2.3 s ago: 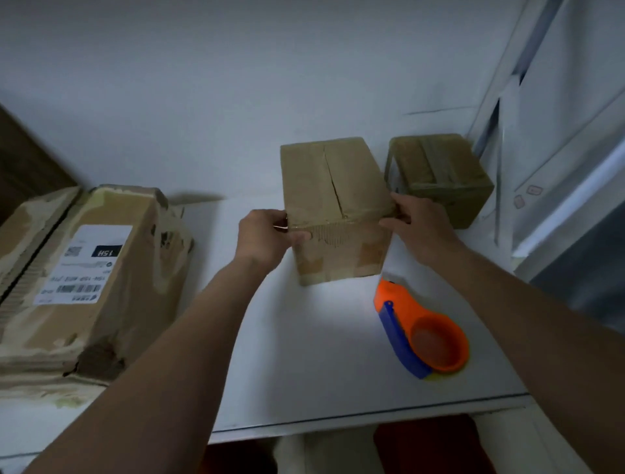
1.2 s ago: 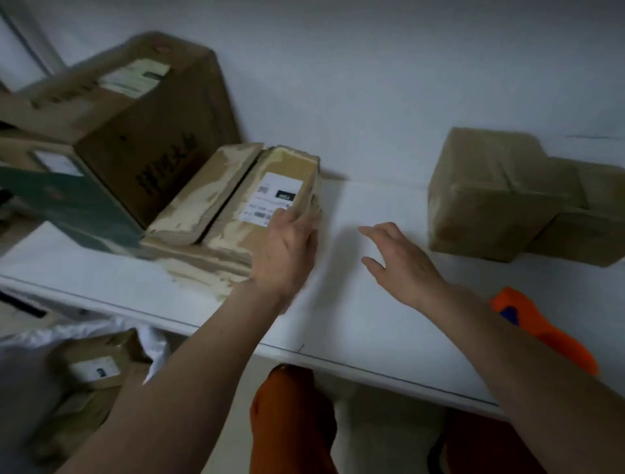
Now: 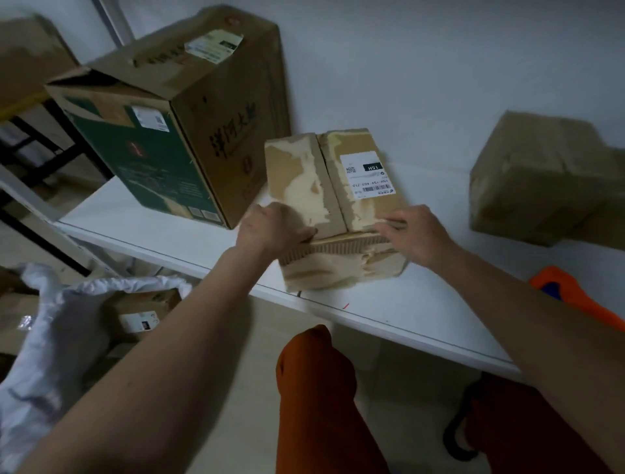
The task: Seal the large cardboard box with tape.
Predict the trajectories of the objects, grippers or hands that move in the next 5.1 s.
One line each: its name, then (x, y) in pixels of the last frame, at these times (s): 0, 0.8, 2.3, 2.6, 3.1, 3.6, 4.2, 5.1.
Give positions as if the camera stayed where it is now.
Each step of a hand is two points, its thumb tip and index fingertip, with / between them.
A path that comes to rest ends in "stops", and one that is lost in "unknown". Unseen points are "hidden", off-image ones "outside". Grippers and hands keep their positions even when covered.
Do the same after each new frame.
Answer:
large worn cardboard box with shipping label: (335, 205) (402, 239) (432, 257) (433, 259) (443, 266) (453, 269) (458, 268) (465, 271)
orange and blue tape dispenser: (571, 295) (571, 295) (591, 311) (622, 278) (550, 177) (508, 206) (481, 212) (489, 220)
left hand: (316, 230)/(282, 214) (424, 306)/(445, 237) (576, 295)/(551, 244) (581, 297)/(543, 237) (514, 318)/(483, 231) (476, 318)/(451, 218) (475, 265)/(437, 221) (423, 211)/(426, 212)
right hand: (374, 226)/(377, 216) (490, 243)/(492, 222) (546, 320)/(562, 304) (623, 295)/outside (579, 197)/(573, 210) (534, 183)/(527, 200) (515, 181)/(500, 205) (504, 188)/(518, 208)

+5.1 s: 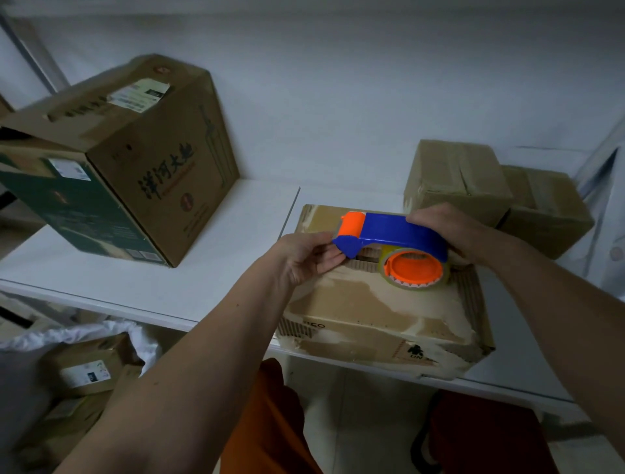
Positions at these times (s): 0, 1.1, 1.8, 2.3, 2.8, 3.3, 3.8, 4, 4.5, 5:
orange and blue tape dispenser: (395, 244) (350, 235) (351, 236) (347, 241) (356, 242) (400, 243) (402, 246) (406, 247) (454, 255) (453, 255)
left hand: (338, 240)/(339, 242) (285, 225)/(283, 231) (278, 233)/(279, 237) (290, 241)/(288, 255) (303, 239)/(314, 250) (300, 238)/(292, 228) (338, 257)/(325, 227) (340, 259)/(324, 228) (352, 265)/(334, 230) (405, 290)/(381, 245)
right hand: (401, 215)/(413, 233) (324, 219)/(352, 229) (322, 222)/(355, 227) (316, 230)/(353, 225) (324, 228)/(361, 228) (365, 235)/(409, 231) (368, 233)/(409, 230) (373, 235)/(417, 231) (419, 243)/(463, 238) (418, 243)/(460, 240)

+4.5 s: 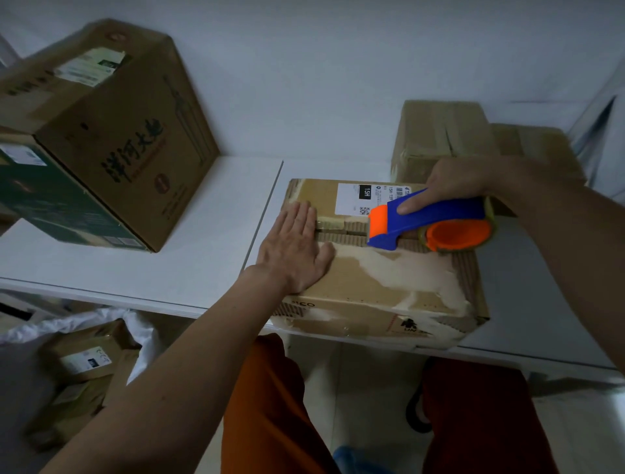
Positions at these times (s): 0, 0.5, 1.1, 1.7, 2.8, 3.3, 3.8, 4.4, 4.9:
large worn cardboard box with shipping label: (376, 261) (371, 260) (373, 259) (374, 257) (332, 241) (335, 240) (337, 242) (338, 241) (332, 238)
orange and blue tape dispenser: (433, 221) (432, 221) (471, 223) (522, 226) (490, 247) (495, 254) (517, 255) (520, 263) (484, 260)
left hand: (330, 238)/(311, 203) (384, 261)/(360, 216) (436, 280)/(397, 217) (436, 279)/(393, 221) (407, 274)/(389, 215) (416, 275)/(409, 217) (412, 267)/(416, 215) (431, 241)/(411, 208) (423, 237)/(411, 200)
right hand: (397, 211)/(442, 202) (395, 211)/(439, 205) (436, 213)/(484, 206) (490, 215)/(540, 215) (475, 230)/(497, 245) (484, 234)/(499, 255) (515, 240)/(530, 260) (489, 247)/(539, 256) (458, 254)/(492, 250)

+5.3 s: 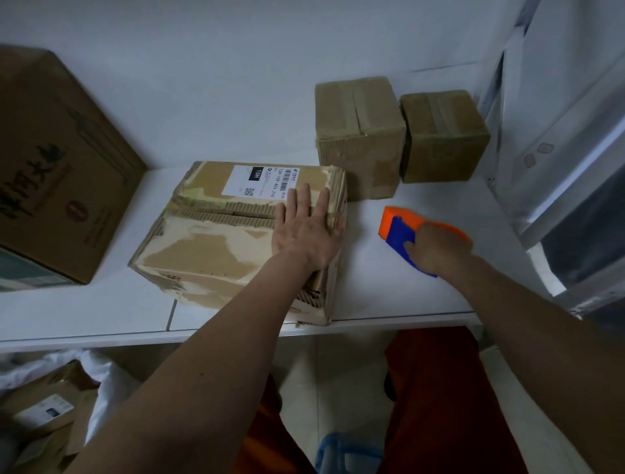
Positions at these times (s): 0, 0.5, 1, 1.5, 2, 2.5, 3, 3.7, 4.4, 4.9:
large worn cardboard box with shipping label: (246, 236) (247, 237) (241, 238) (250, 252) (242, 256) (245, 257) (246, 257) (241, 259) (244, 257) (253, 253)
orange and blue tape dispenser: (415, 237) (410, 253) stops
left hand: (339, 220)/(322, 183) (336, 244)/(312, 187) (334, 266)/(311, 199) (336, 251)/(322, 207) (258, 249)/(254, 214) (184, 252)/(148, 230) (198, 252)/(167, 228) (259, 262)/(250, 231) (221, 248)/(194, 222) (210, 239)/(160, 239)
right hand: (406, 239)/(404, 225) (322, 219)/(318, 209) (317, 209)/(322, 206) (324, 207)/(317, 204) (245, 240)/(261, 210) (229, 245)/(251, 212) (238, 248)/(245, 220) (264, 258)/(263, 228) (247, 248)/(263, 214) (275, 228)/(314, 193)

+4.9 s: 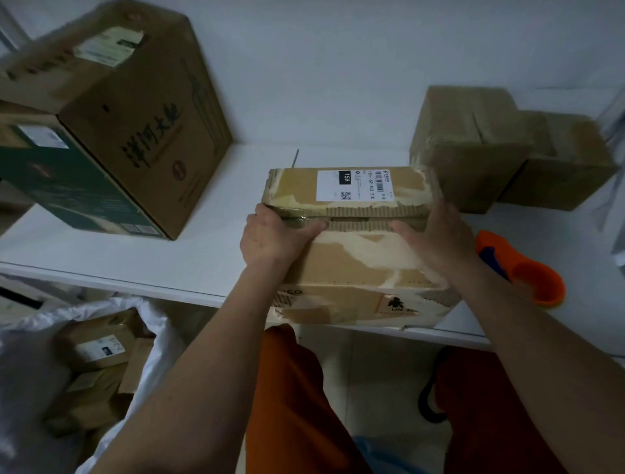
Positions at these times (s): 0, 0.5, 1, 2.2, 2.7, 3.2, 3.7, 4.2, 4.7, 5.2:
large worn cardboard box with shipping label: (356, 242) (349, 244) (333, 242) (361, 226) (368, 215) (365, 223) stops
orange and blue tape dispenser: (520, 270) (520, 270) (520, 270) (520, 270) (519, 272) (511, 231) (496, 252) (477, 280) (453, 272) (409, 267)
left hand: (325, 221)/(270, 212) (454, 259)/(388, 200) (438, 324)/(428, 245) (432, 288)/(423, 226) (442, 270)/(431, 213) (403, 195)/(411, 185) (421, 186)/(448, 209) (426, 221)/(427, 229) (370, 203)/(396, 236) (329, 239)/(333, 245)
right hand: (391, 222)/(431, 195) (445, 208)/(449, 193) (435, 208)/(434, 190) (474, 253)/(467, 238) (486, 286)/(501, 282) (525, 259)/(523, 262) (528, 267)/(499, 258) (508, 308)/(451, 279) (489, 300)/(429, 262) (422, 278)/(405, 266)

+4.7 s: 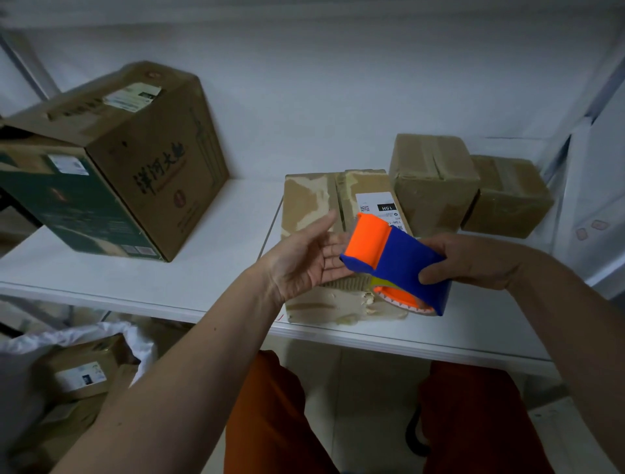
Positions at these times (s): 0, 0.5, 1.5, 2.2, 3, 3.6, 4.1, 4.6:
orange and blue tape dispenser: (397, 264) (366, 264) (363, 264) (362, 264) (434, 261) (436, 260) (446, 263) (480, 261)
left hand: (338, 217)/(360, 244) (308, 251)/(311, 256) (268, 257)/(272, 276) (304, 265)/(309, 243) (304, 275)/(304, 242) (365, 286)/(352, 246) (364, 276)/(352, 246) (360, 277)/(349, 248)
right hand: (423, 283)/(387, 265) (378, 274)/(368, 269) (340, 267)/(373, 261) (337, 263)/(373, 262) (408, 269)/(440, 269) (409, 269)/(442, 266) (422, 269)/(454, 271) (451, 270)/(492, 261)

